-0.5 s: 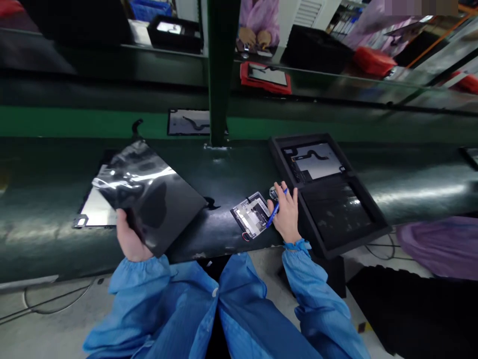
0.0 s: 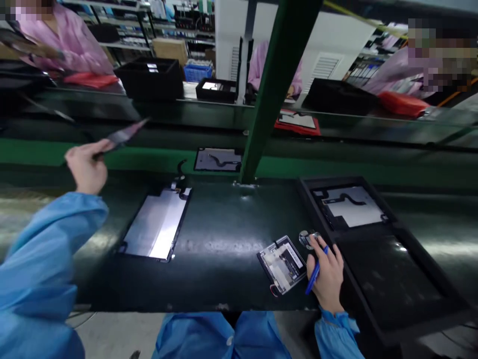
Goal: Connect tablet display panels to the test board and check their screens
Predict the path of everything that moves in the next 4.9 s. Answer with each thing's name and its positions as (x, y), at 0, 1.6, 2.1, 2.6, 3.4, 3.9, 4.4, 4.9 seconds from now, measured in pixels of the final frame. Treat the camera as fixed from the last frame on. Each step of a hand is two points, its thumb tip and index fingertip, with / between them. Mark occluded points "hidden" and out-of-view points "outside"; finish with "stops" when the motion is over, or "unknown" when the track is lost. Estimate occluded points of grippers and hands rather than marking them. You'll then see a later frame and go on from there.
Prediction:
blue pen-like tool: (317, 270) (315, 274) outside (407, 354) outside (284, 317) (240, 290) (253, 264)
tablet display panel with flex cable: (393, 276) (393, 276) (393, 276) (400, 279) (223, 240) (218, 248) (219, 242) (221, 247)
tablet display panel with flex cable: (220, 160) hidden (193, 150) stops
right hand: (311, 254)/(310, 239) (310, 258)/(305, 245) (424, 342)/(463, 353) (406, 334)/(434, 343) (395, 317)/(394, 288) (242, 280)/(251, 293) (214, 276)/(224, 288) (231, 249)/(234, 250)

